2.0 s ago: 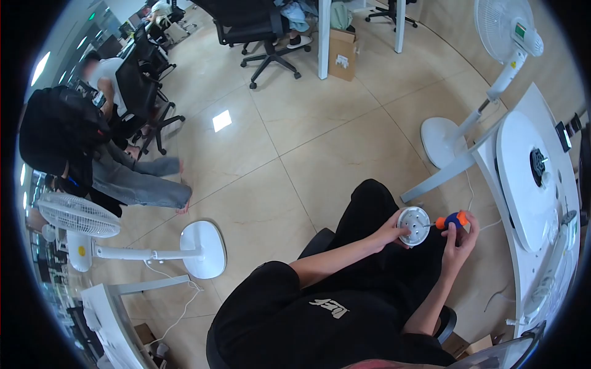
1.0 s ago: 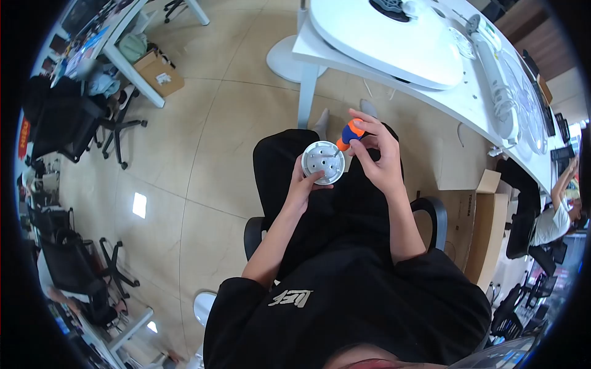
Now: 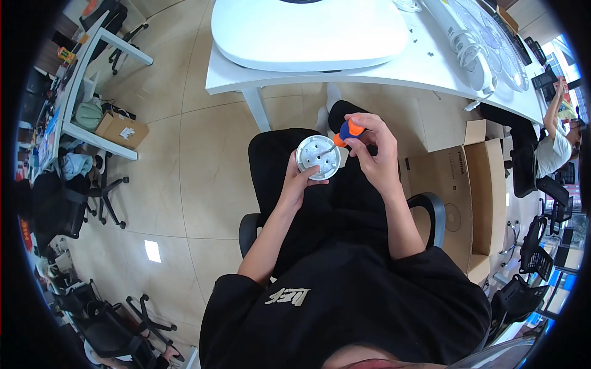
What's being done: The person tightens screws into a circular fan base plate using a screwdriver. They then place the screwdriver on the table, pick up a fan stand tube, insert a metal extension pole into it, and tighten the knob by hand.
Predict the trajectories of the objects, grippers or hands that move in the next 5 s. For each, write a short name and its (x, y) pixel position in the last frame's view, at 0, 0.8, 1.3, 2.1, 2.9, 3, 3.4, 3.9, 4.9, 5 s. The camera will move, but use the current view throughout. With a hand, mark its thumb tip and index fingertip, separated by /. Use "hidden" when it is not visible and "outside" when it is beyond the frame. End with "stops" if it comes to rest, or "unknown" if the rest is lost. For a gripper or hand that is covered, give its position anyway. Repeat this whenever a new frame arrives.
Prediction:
orange and blue screwdriver: (346, 133) (361, 131) (365, 131) (341, 134) (334, 135) (335, 137) (345, 132) (441, 161) hidden hidden
white fan stand tube with round end plate: (318, 158) (326, 155) (326, 154) (327, 156) (328, 157) (327, 158) (330, 158) (370, 158) hidden hidden
left hand: (320, 166)/(310, 148) (328, 163)/(319, 144) (328, 162)/(319, 142) (329, 163)/(318, 138) (331, 163)/(318, 138) (330, 163)/(318, 138) (332, 164)/(321, 139) (370, 169)/(357, 133) outside outside
right hand: (348, 140)/(352, 120) (362, 137)/(368, 118) (371, 137)/(380, 118) (346, 144)/(353, 124) (335, 144)/(333, 119) (335, 146)/(335, 121) (341, 141)/(347, 118) (438, 145)/(438, 132) (424, 147)/(420, 148) (423, 147)/(419, 149)

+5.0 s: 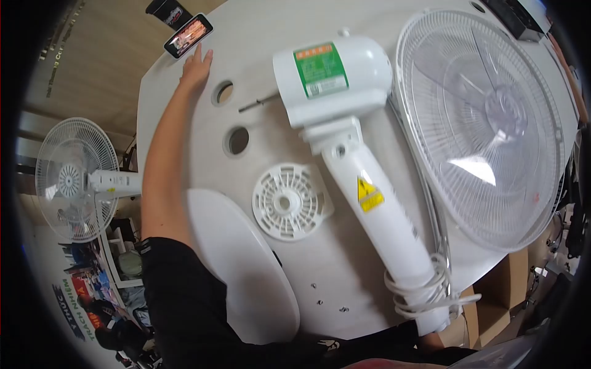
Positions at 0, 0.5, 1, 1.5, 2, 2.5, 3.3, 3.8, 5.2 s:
orange and blue screwdriver: hidden hidden hidden (386, 305) (386, 316) (383, 346) (408, 361) (379, 343) (379, 328)
white fan stand tube with round end plate: hidden hidden hidden (381, 288) (379, 308) (369, 344) (405, 361) (362, 366) (369, 311)
left hand: (209, 49)/(197, 42) (213, 38)/(200, 33) (213, 44)/(203, 36) (185, 147)/(175, 106) unknown
right hand: (400, 287)/(399, 284) (399, 292)/(399, 291) (393, 291)/(393, 289) (387, 294)/(388, 289) (387, 314)/(389, 310) (378, 353)/(380, 343) outside/(421, 350) (387, 335)/(377, 333) (374, 323)/(379, 308)

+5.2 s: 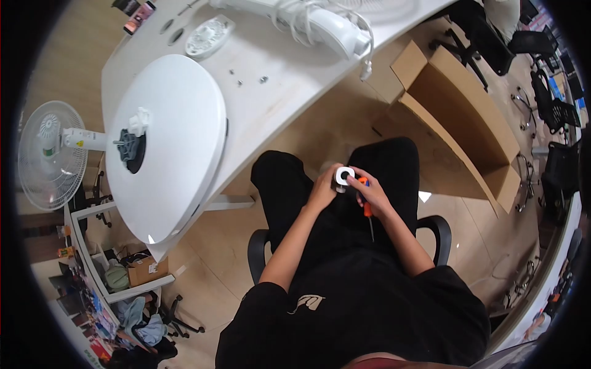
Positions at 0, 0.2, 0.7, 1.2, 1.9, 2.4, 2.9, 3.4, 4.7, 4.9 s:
orange and blue screwdriver: (366, 201) (371, 196) (390, 155) (338, 77) (296, 61) stops
white fan stand tube with round end plate: (340, 179) (337, 176) (320, 179) (312, 181) (315, 189) (321, 194) (324, 195) (322, 195) (332, 190) (329, 189)
chrome metal extension pole: hidden hidden hidden hidden hidden hidden hidden (422, 66) (411, 116) (402, 106)
left hand: (339, 183)/(341, 166) (335, 181)/(336, 163) (325, 186)/(317, 166) (313, 188)/(305, 168) (319, 194)/(313, 176) (331, 200)/(323, 180) (337, 202)/(324, 181) (336, 203)/(324, 183) (337, 200)/(331, 179) (338, 201)/(329, 178)
right hand: (348, 179)/(349, 170) (358, 177)/(362, 161) (413, 133)/(399, 133) (329, 84)/(334, 66) (320, 70)/(325, 52) (340, 10)/(341, 7) (340, 11)/(346, 6) (443, 95)/(438, 97) (398, 164)/(377, 121) (381, 168)/(357, 125)

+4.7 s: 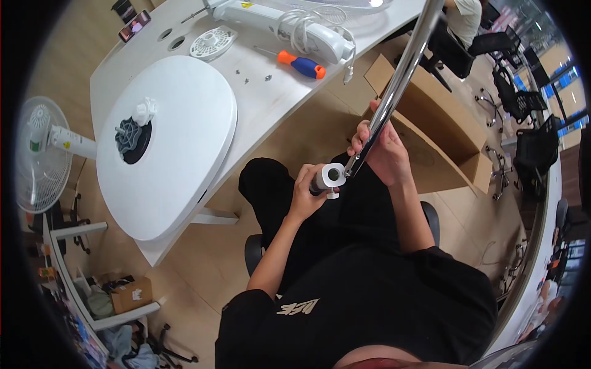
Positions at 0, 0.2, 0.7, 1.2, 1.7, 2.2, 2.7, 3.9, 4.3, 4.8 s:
white fan stand tube with round end plate: (327, 178) (325, 178) (318, 177) (318, 172) (322, 172) (319, 171) (315, 169) stops
chrome metal extension pole: (394, 90) (388, 81) (388, 65) (406, 133) (427, 151) (417, 157) (410, 172) (392, 115) (358, 107) (321, 155)
left hand: (332, 188)/(326, 168) (333, 188)/(325, 166) (323, 186)/(319, 166) (320, 182)/(315, 162) (323, 184)/(318, 162) (322, 183)/(318, 162) (324, 180)/(313, 161) (317, 180)/(311, 160) (324, 182)/(316, 162) (317, 181)/(313, 159)
right hand: (389, 128)/(368, 101) (378, 130)/(354, 103) (365, 131)/(338, 105) (417, 160)/(405, 134) (414, 166)/(437, 126) (404, 165)/(401, 134) (423, 181)/(417, 161) (375, 141)/(373, 94) (346, 133)/(341, 103) (329, 155)/(321, 135)

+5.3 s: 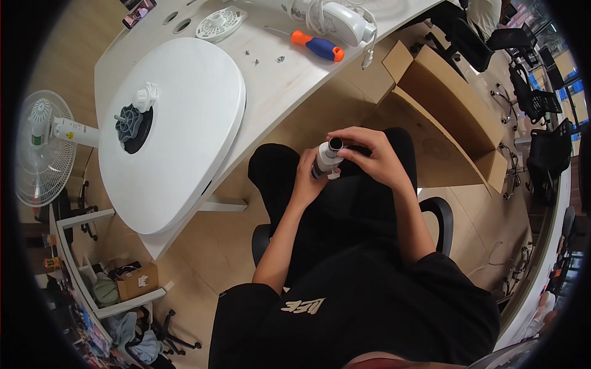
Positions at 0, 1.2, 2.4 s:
right hand: (340, 154)/(332, 135) (340, 185)/(338, 181) (339, 178)/(332, 183)

